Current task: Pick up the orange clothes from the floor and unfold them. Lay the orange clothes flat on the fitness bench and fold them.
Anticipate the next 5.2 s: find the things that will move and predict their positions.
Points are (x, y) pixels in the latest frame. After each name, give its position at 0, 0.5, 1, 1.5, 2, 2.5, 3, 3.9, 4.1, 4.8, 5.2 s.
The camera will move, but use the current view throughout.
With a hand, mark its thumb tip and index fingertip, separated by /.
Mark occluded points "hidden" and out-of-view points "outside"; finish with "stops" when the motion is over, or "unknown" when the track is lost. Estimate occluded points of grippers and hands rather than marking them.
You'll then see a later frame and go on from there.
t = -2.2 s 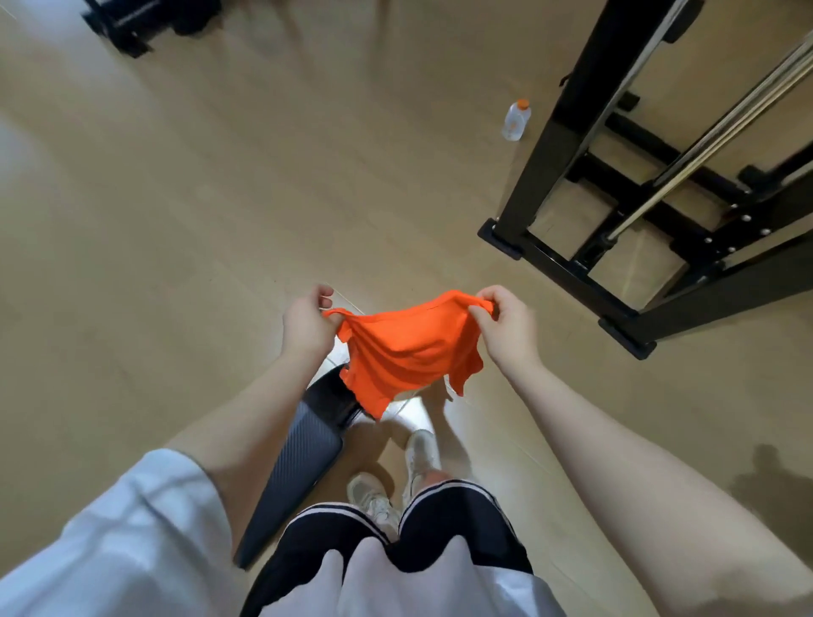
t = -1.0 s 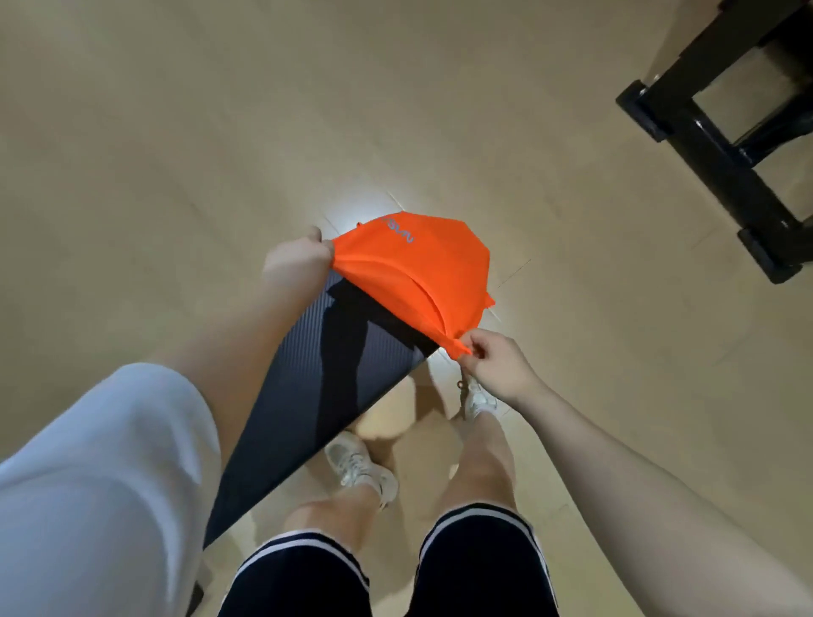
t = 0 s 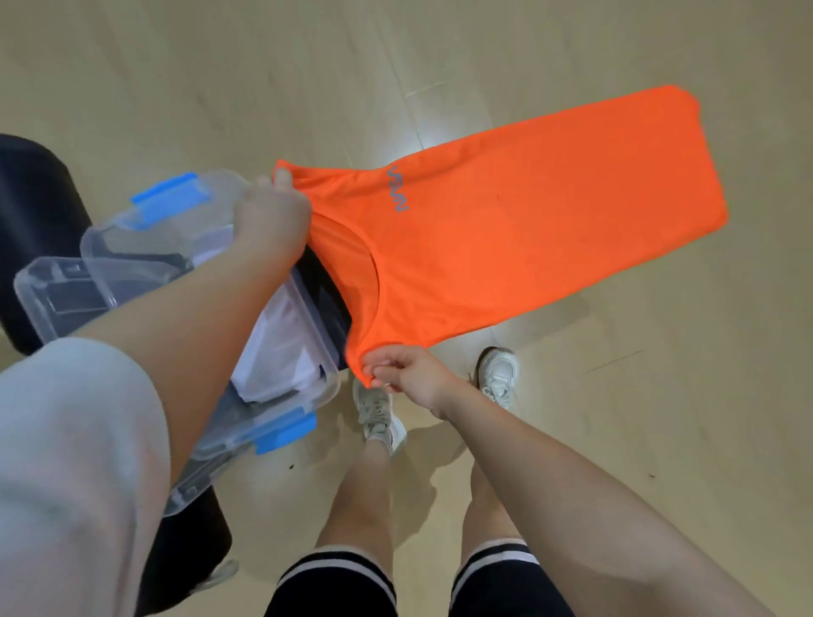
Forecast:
orange sleeveless shirt: (502, 229) (525, 227) (499, 229) (503, 246) (536, 242) (541, 226) (533, 221) (552, 210) (557, 206) (564, 203) (583, 195)
left hand: (279, 206)/(281, 201) (452, 303)/(444, 303) (496, 317)/(480, 320) (485, 314)/(485, 310) (511, 324)/(519, 332) (579, 287)/(580, 281) (657, 244)/(656, 252) (639, 229)/(625, 213) (648, 222)/(632, 202) (647, 261)/(658, 250) (668, 247)/(662, 249)
right hand: (380, 375)/(368, 371) (559, 348)/(552, 352) (588, 292)/(578, 293) (569, 286)/(568, 283) (611, 290)/(627, 294) (683, 267)/(686, 271) (683, 240)/(672, 236) (702, 209)/(701, 190) (719, 184)/(723, 190) (716, 205)/(729, 202) (736, 192)/(758, 184)

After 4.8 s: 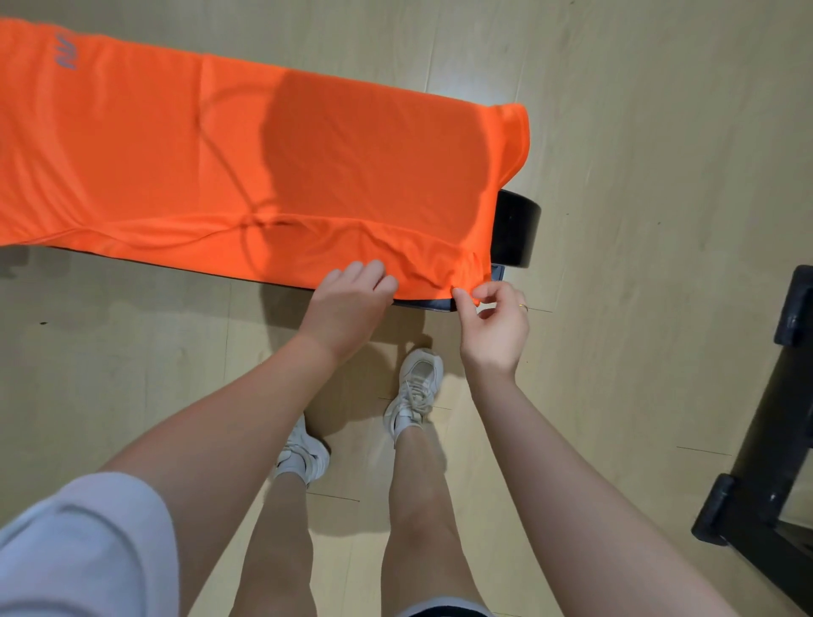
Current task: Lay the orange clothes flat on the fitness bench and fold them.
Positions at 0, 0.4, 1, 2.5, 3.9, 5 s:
orange sleeveless shirt: (235, 172) (226, 166) (223, 169) (181, 156) (153, 144) (178, 99)
left hand: (361, 309)/(371, 303) (351, 302)/(369, 304) (348, 300)/(349, 298) (61, 234)/(93, 221) (73, 66)/(105, 80) outside/(134, 5)
right hand: (459, 290)/(472, 295) (471, 285)/(480, 287) (473, 261)/(476, 268) (153, 192)/(169, 190) (204, 36)/(212, 50) (306, 1)/(314, 6)

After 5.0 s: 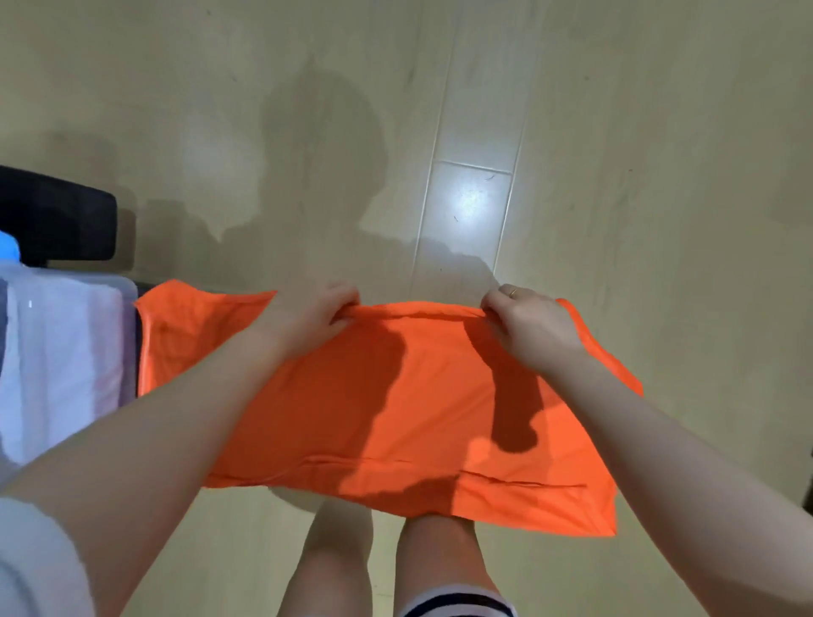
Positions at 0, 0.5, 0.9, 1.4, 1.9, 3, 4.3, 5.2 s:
orange sleeveless shirt: (394, 401) (386, 424) (391, 413) (423, 406) (427, 425) (392, 425) (371, 432) (322, 433)
left hand: (347, 316)/(348, 311) (361, 415)/(354, 396) (551, 360)/(521, 338) (548, 337)/(528, 326) (572, 431)/(576, 402) (454, 411)/(444, 406) (222, 320)/(239, 284) (167, 369)/(191, 373)
right hand: (487, 311)/(488, 306) (515, 414)/(506, 383) (574, 330)/(564, 333) (577, 337)/(574, 330) (651, 400)/(636, 391) (586, 421)/(589, 420) (324, 375)/(329, 365) (297, 407)/(292, 362)

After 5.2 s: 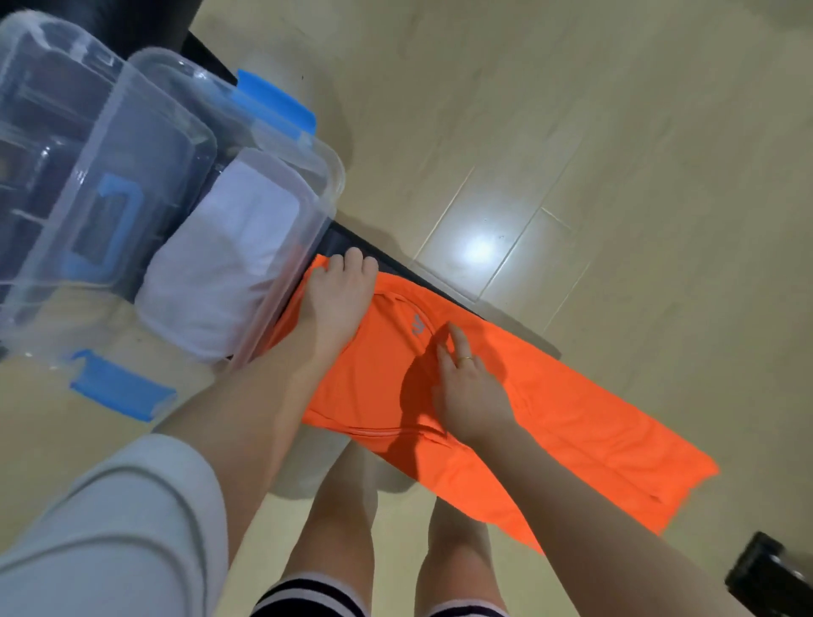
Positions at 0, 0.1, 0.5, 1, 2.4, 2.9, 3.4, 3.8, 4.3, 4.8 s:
orange sleeveless shirt: (464, 413) (460, 409) (436, 424) (449, 421) (463, 462) (428, 477) (516, 456) (520, 446) (521, 451) (521, 434)
left hand: (340, 297)/(351, 309) (339, 284)/(350, 292) (346, 362)/(329, 309) (270, 385)/(284, 380) (335, 388)/(307, 371) (249, 380)/(216, 378) (448, 456)/(448, 455) (477, 468)/(457, 466) (497, 498)/(500, 513) (536, 511)/(518, 466)
right hand: (438, 380)/(440, 337) (435, 372)/(433, 331) (398, 289)/(390, 279) (347, 266)/(349, 244) (396, 271)/(390, 269) (332, 240)/(316, 243) (524, 356)/(517, 352) (560, 375)/(565, 384) (580, 394)/(580, 399) (586, 478)/(579, 426)

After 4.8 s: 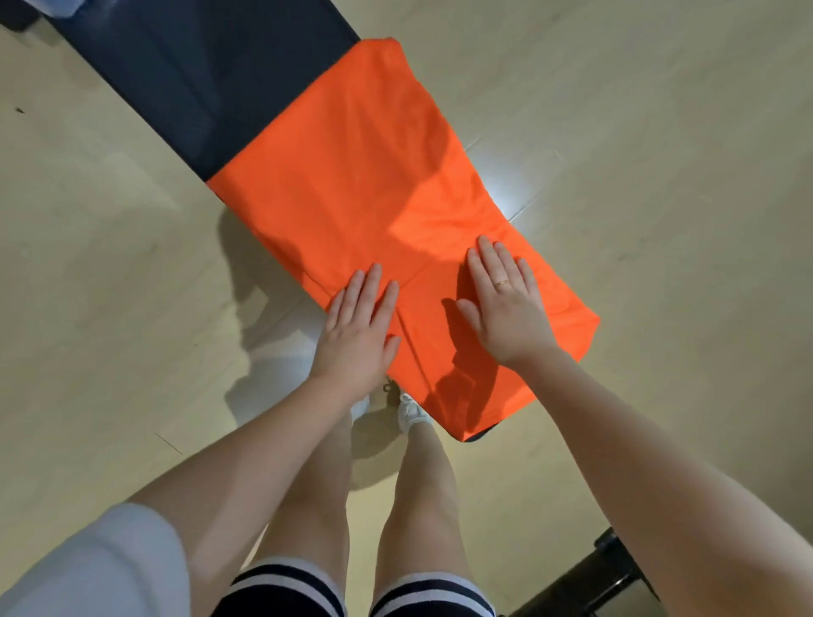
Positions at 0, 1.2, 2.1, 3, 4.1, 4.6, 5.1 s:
orange sleeveless shirt: (400, 242) (467, 301) (314, 129) (336, 162) (374, 173) (332, 118) (293, 106)
left hand: (394, 336)/(390, 284) (454, 416)/(462, 423) (244, 189)/(249, 198) (356, 278)/(305, 197) (327, 309)/(344, 310) (237, 214)/(246, 204) (232, 165)/(207, 140)
right hand: (458, 301)/(471, 257) (609, 302)/(607, 307) (418, 42)/(431, 42) (360, 211)/(357, 158) (492, 195)/(502, 201) (470, 94)/(470, 91) (372, 109)/(380, 58)

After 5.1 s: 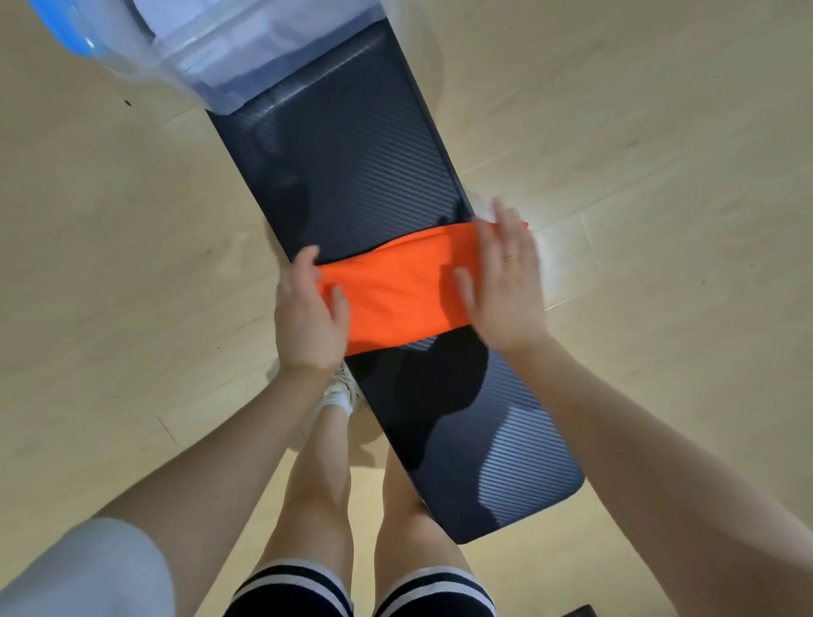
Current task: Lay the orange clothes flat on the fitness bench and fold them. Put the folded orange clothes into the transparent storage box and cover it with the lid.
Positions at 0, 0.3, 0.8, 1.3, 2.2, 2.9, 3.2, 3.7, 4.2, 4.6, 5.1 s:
orange sleeveless shirt: (409, 289) (413, 285) (419, 286) (375, 244) (285, 35) (285, 8) stops
left hand: (331, 280)/(314, 248) (384, 306)/(350, 259) (337, 299)/(314, 305) (250, 234)/(253, 216) outside/(160, 1) outside outside unknown
right hand: (461, 262)/(480, 219) (431, 298)/(440, 249) (495, 267)/(502, 271) (437, 193)/(441, 197) outside outside outside outside outside outside/(259, 62) outside

